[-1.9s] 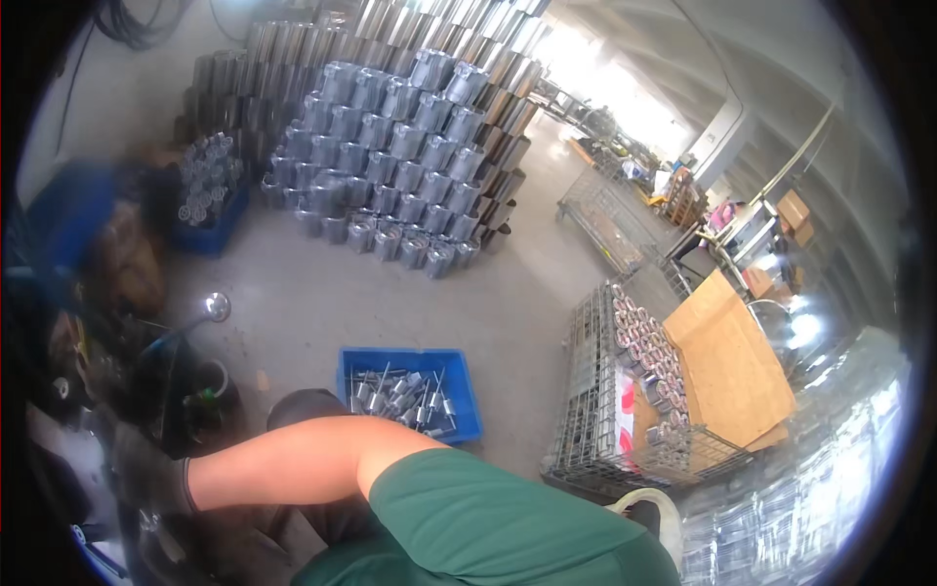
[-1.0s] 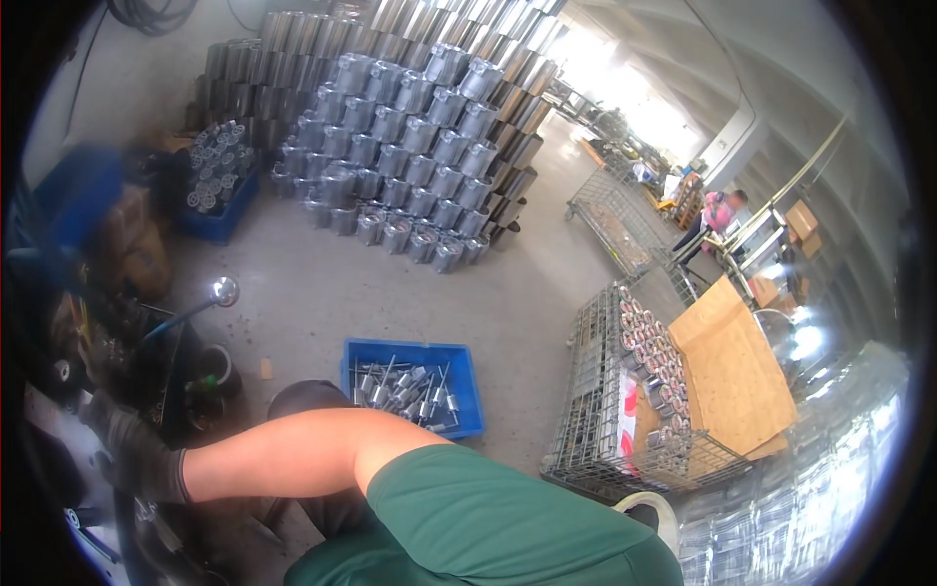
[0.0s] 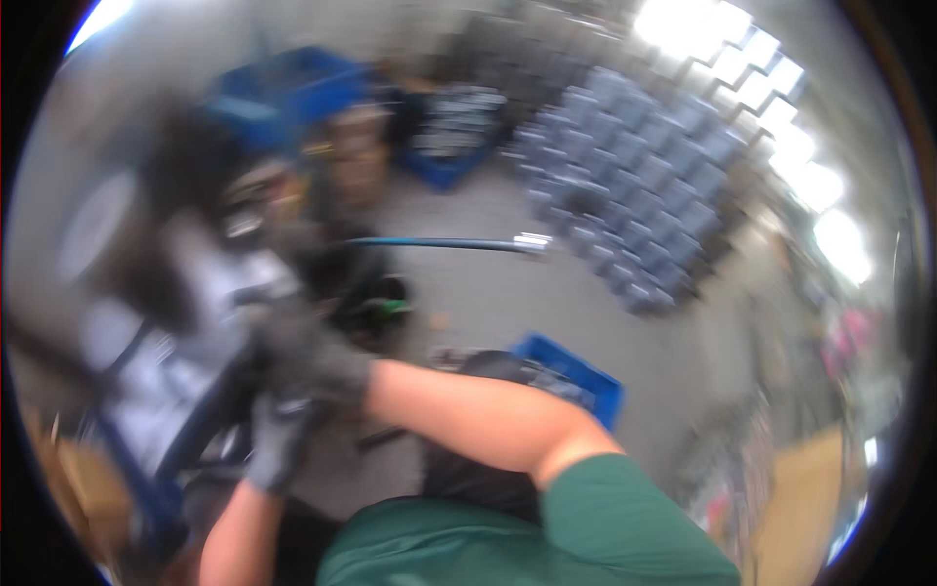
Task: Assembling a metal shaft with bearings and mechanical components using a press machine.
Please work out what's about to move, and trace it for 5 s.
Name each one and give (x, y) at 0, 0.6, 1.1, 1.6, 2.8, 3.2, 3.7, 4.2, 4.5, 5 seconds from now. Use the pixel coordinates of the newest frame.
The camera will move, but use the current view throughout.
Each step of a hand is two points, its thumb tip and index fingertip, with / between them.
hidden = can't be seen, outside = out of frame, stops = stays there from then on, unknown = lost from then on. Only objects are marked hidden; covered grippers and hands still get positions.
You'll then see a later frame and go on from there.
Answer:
steel rotor shaft with bearing: hidden (213, 288) (225, 276) (219, 342) (151, 454) (161, 445) (173, 450) (182, 448) (215, 428) (198, 443)
slim steel tube: hidden (142, 387) (142, 387) (142, 387) (150, 386) (169, 381) (168, 370) (156, 375) stops
left hand: (311, 398)/(301, 379) (266, 327)/(216, 302) (271, 341)/(239, 315) (262, 355)/(214, 327) (141, 443)/(136, 417) (150, 431)/(153, 408) (129, 428)/(138, 404) (136, 433)/(146, 403) (193, 432)/(149, 406) (222, 444)/(175, 414)
right hand: (237, 314)/(232, 311) (212, 228)/(196, 213) (229, 207)/(211, 204) (209, 278)/(197, 281) (168, 375)/(171, 351) (209, 404)/(192, 376) (191, 393)/(171, 352) (186, 451)/(171, 413) (223, 450)/(212, 423) (279, 490)/(247, 412)

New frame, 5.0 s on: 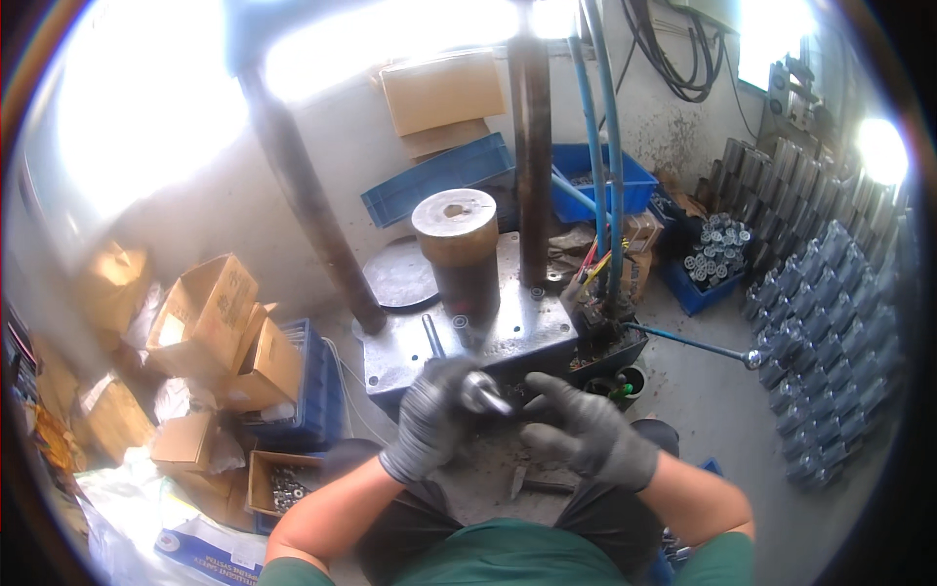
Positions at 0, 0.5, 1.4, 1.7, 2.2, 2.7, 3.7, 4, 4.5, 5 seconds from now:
steel rotor shaft with bearing: (474, 390) (408, 154) (434, 149) (444, 131) (446, 357) (425, 368) (450, 345) (447, 339) (436, 346) (418, 351)
blue press lever with chrome knob: (695, 343) (677, 342) (677, 343) (677, 345) (713, 351) stops
left hand: (487, 401)/(477, 363) (423, 148)/(406, 140) (453, 139)/(442, 136) (464, 133)/(444, 116) (442, 353)/(443, 338) (417, 361)/(420, 354) (447, 333)/(444, 324) (450, 330)/(445, 322) (434, 337)/(434, 332) (415, 343)/(420, 348)
right hand: (527, 439)/(531, 389) (710, 352)/(711, 326) (704, 356)/(706, 331) (706, 354)/(710, 325) (576, 301)/(578, 294) (592, 296)/(589, 288) outside outside outside outside

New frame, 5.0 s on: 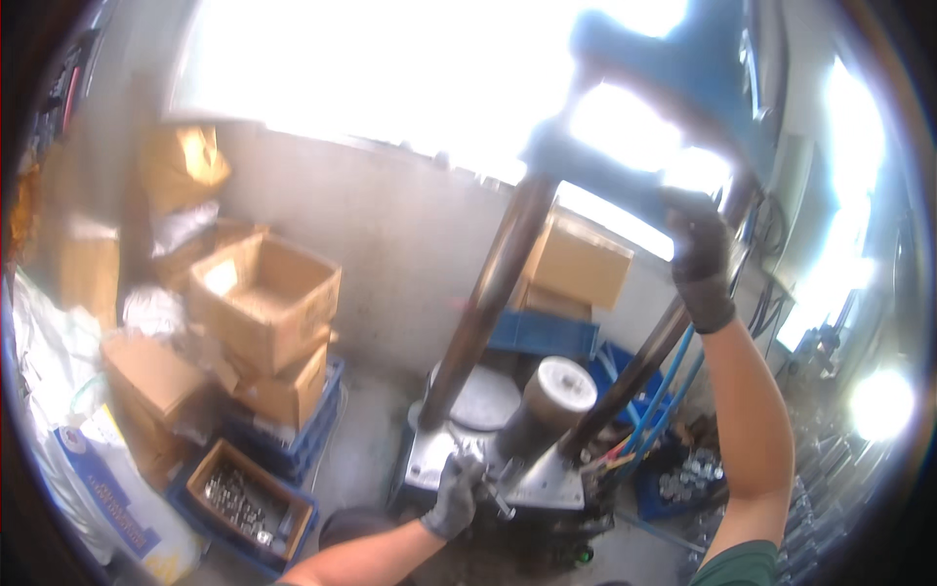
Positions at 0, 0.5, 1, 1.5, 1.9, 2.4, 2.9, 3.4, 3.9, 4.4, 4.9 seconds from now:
steel rotor shaft with bearing: (476, 469) (471, 465) (467, 461) (474, 464) (480, 465) (476, 457) (518, 481) (532, 483) (506, 484) (542, 542) (545, 540)
short thick steel sleeve: hidden hidden hidden hidden (642, 131) (621, 462) (569, 524) (571, 523) (563, 511) (582, 503) (572, 514)
left hand: (478, 462)/(477, 467) (477, 464)/(480, 465) (476, 459)/(482, 462) (474, 452)/(480, 461) (481, 452)/(487, 459) (465, 448)/(474, 445) (509, 479)/(518, 460) (533, 486)/(531, 462) (506, 471)/(507, 462) (559, 554)/(543, 542) (566, 544)/(550, 540)
right hand: (669, 212)/(664, 196) (615, 153)/(607, 148) (583, 154)/(584, 155) (590, 155)/(612, 152) (639, 132)/(635, 125) (639, 461)/(627, 454) (591, 526)/(574, 510) (588, 526)/(575, 512) (556, 520)/(572, 500) (601, 500)/(578, 496) (585, 515)/(580, 498)

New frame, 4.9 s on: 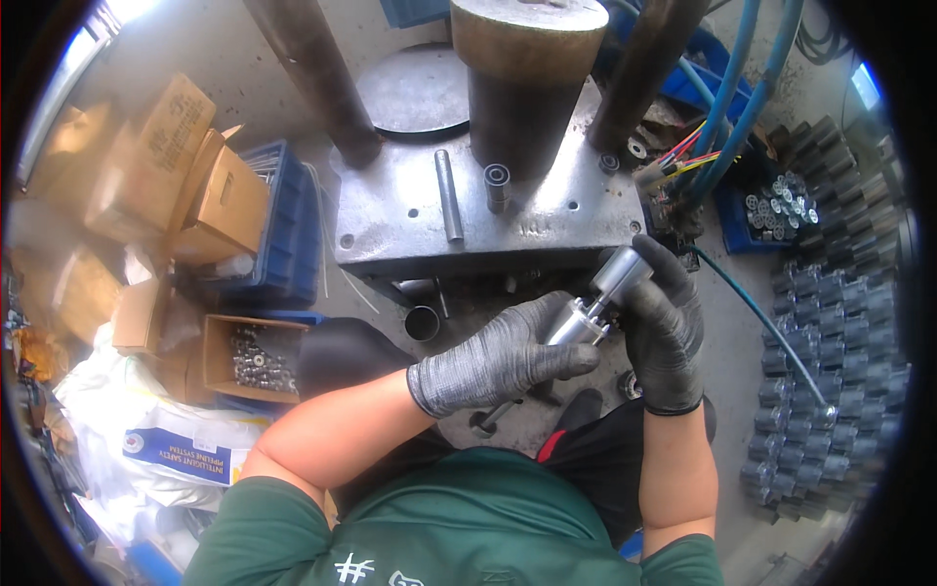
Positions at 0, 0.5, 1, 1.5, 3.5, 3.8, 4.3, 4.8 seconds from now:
steel rotor shaft with bearing: (574, 331) (563, 330) (481, 238) (450, 189) (450, 187) (448, 186) (444, 178) outside
short thick steel sleeve: (621, 275) (644, 273) (574, 226) (579, 223) outside outside outside outside
left hand: (605, 353)/(590, 322) (578, 373)/(573, 317) (499, 256)/(493, 203) (453, 192)/(452, 159) (420, 167)/(459, 160) (405, 161)/(452, 153) (414, 165)/(454, 147) unknown
right hand: (643, 283)/(635, 238) (630, 309)/(661, 233) (563, 238)/(572, 205) (567, 234)/(586, 212) outside outside outside (785, 327)/(788, 281)

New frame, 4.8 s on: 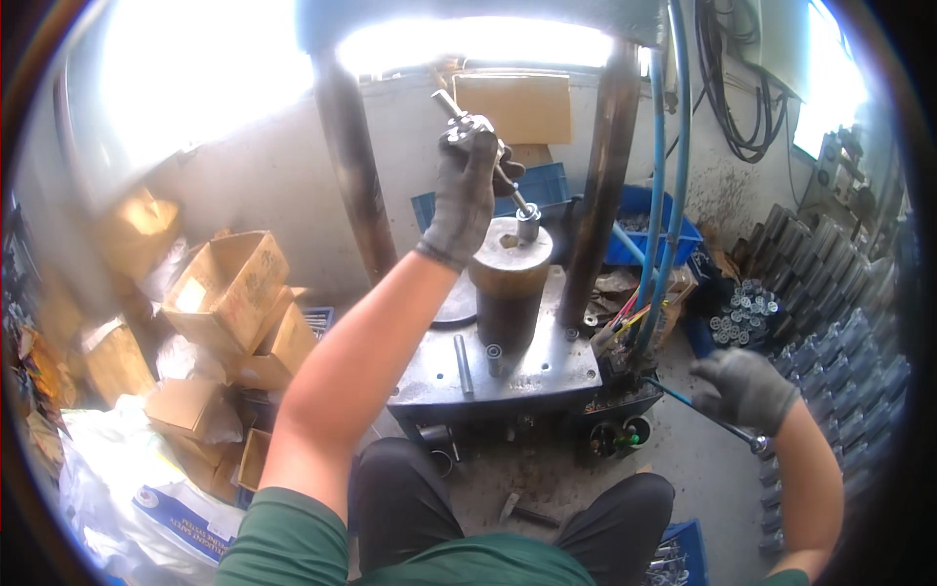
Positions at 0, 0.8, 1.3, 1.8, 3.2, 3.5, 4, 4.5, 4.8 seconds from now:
steel rotor shaft with bearing: (480, 146) (528, 141) stops
blue press lever with chrome knob: (703, 412) (690, 407) (682, 413) (676, 433) (678, 436) (679, 432) (685, 428) stops
left hand: (490, 131)/(493, 134) (554, 125)/(531, 129) stops
right hand: (700, 401)/(699, 371) (711, 449)/(717, 425) (705, 462)/(701, 448) (687, 504)/(685, 498) (689, 507)/(685, 502) (691, 505)/(688, 502) (701, 495)/(694, 485) (706, 485)/(697, 478) (708, 479)/(699, 473)

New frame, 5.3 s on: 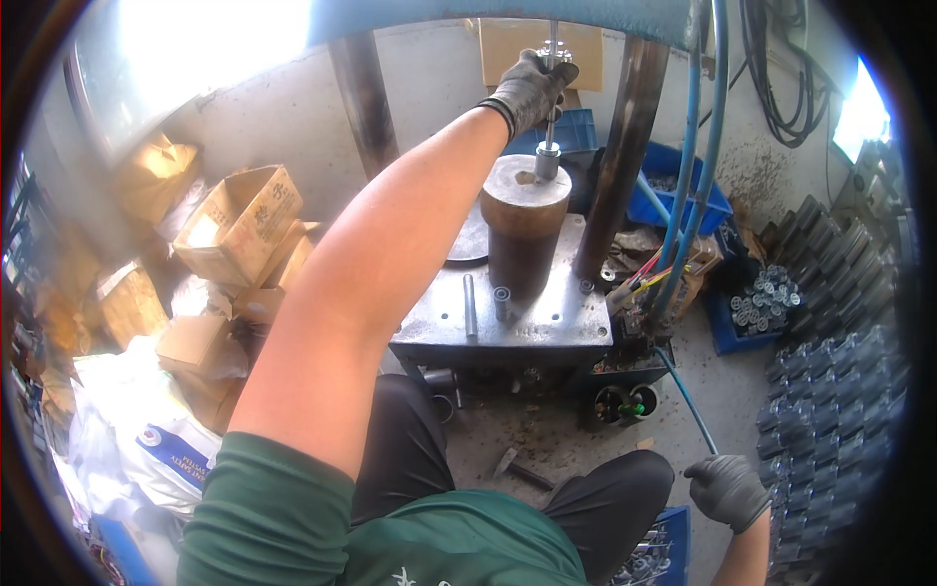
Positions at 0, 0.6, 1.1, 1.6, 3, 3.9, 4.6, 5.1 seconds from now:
steel rotor shaft with bearing: (552, 79) (554, 81) (554, 81) (554, 84) (552, 84) (557, 92) (552, 92) (523, 87)
blue press lever with chrome knob: (693, 406) (694, 405) (692, 407) (695, 403) (691, 406) (694, 400) (694, 393) (698, 384)
left hand: (579, 67)/(550, 72) (580, 70)/(552, 74) (580, 69)/(552, 73) (582, 76)/(554, 77) (577, 74)/(552, 73) (580, 92)/(557, 88) (573, 97)/(553, 94) (542, 86)/(526, 81)
right hand: (698, 481)/(691, 475) (700, 477)/(692, 470) (698, 475)/(692, 467) (702, 471)/(695, 461) (695, 482)/(690, 470) (705, 465)/(700, 450) (708, 450)/(704, 437) (715, 426)/(712, 412)

